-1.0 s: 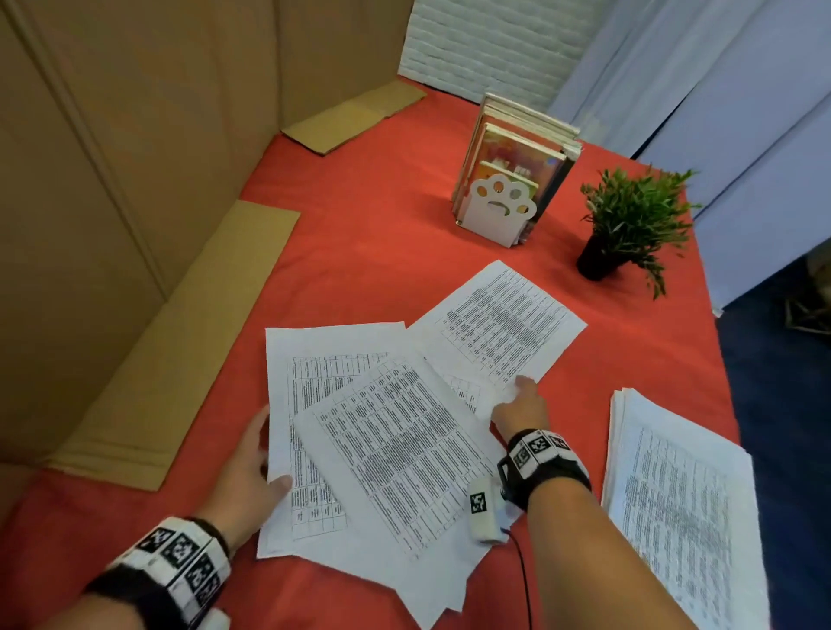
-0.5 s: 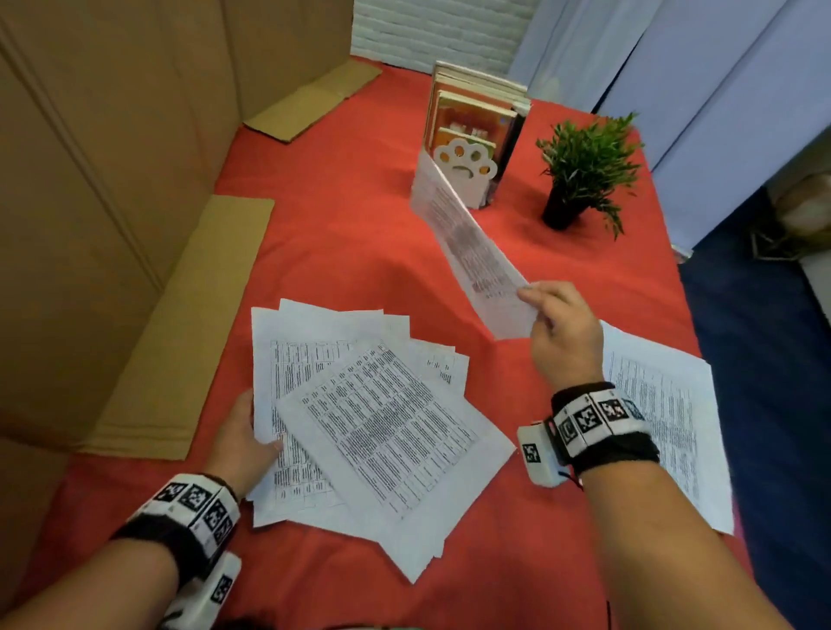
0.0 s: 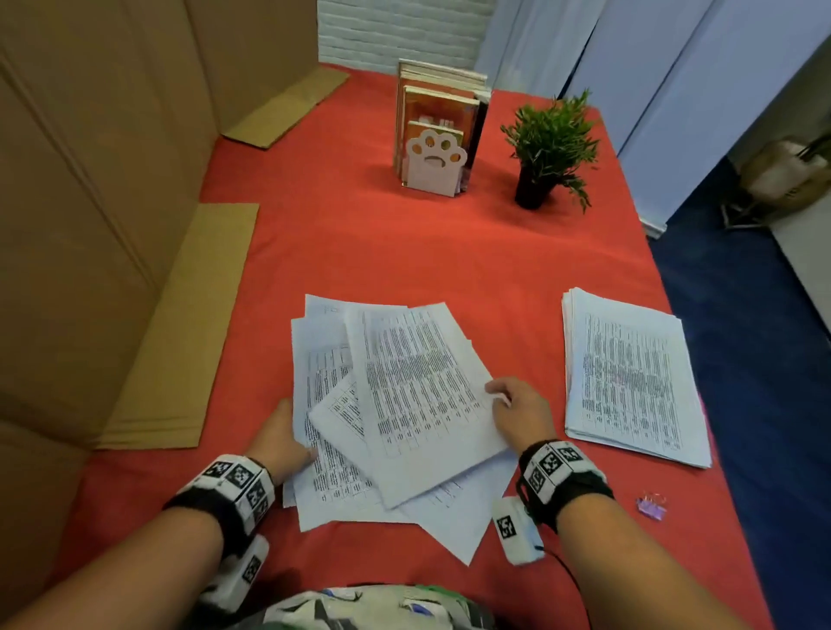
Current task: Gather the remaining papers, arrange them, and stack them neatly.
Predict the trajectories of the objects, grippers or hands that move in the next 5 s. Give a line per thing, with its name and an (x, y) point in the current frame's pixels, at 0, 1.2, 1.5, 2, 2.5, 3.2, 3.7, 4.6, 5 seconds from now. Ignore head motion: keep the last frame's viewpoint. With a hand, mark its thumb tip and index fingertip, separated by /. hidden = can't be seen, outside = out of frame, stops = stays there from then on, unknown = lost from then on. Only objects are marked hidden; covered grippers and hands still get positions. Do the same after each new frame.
pile of loose printed sheets: (370, 442) (393, 427) (393, 423) (406, 371) (417, 343) (501, 379) (510, 404) (492, 440) (503, 448)
single printed sheet: (421, 396) (415, 431) hidden hidden hidden hidden hidden hidden hidden
neat stack of printed sheets: (630, 377) (630, 377) (630, 377) (630, 377) (630, 377) (630, 377) (616, 373) (546, 454) hidden
left hand: (318, 449)/(306, 402) (315, 415)/(310, 387) (331, 406)/(309, 387) (337, 370)/(339, 349) (366, 362)/(354, 341) (446, 396)/(443, 383) (466, 433)/(463, 421) (438, 453)/(430, 441) (459, 440)/(433, 423)
right hand: (503, 402)/(487, 387) (500, 457)/(511, 411) (465, 449)/(471, 406) (465, 392)/(471, 355) (471, 372)/(490, 328) (653, 401)/(645, 386) (677, 436)/(708, 426) (592, 478)/(579, 464) (587, 465)/(583, 469)

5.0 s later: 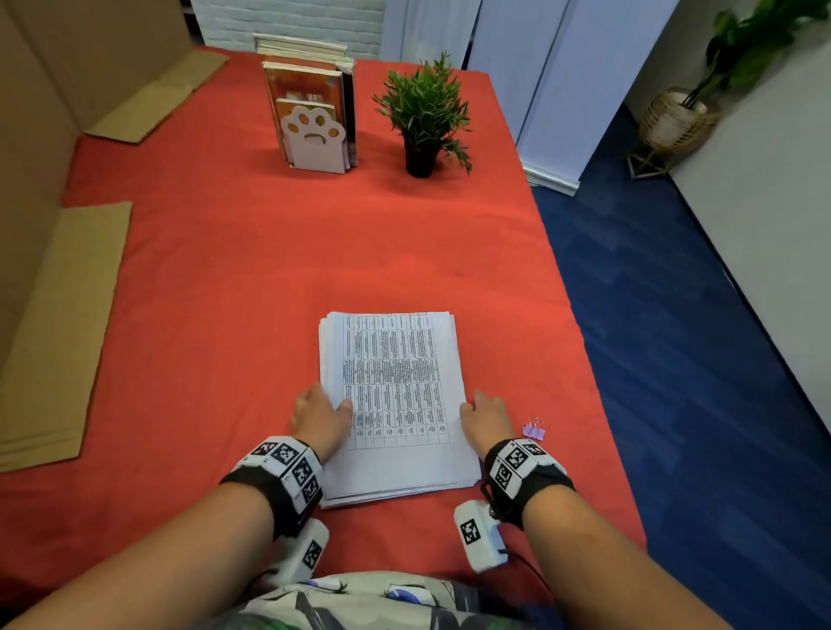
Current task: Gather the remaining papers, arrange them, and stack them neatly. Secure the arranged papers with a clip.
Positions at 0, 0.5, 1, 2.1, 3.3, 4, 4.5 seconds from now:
pile of loose printed sheets: (393, 403) (376, 358) (360, 337) (359, 342) (363, 446) (354, 445) (355, 442)
purple binder clip: (534, 430) (534, 430) hidden hidden hidden (379, 343) (379, 336)
left hand: (347, 402)/(327, 392) (320, 377)/(315, 355) (305, 311)/(260, 296) (307, 364)/(298, 310) (312, 435)/(303, 431) (318, 435)/(312, 429) (319, 430)/(315, 418)
right hand: (470, 404)/(472, 409) (449, 396)/(437, 368) (419, 353)/(424, 315) (446, 325)/(427, 261) (534, 439)/(532, 430) (381, 344)/(381, 343) (375, 338)/(382, 334)

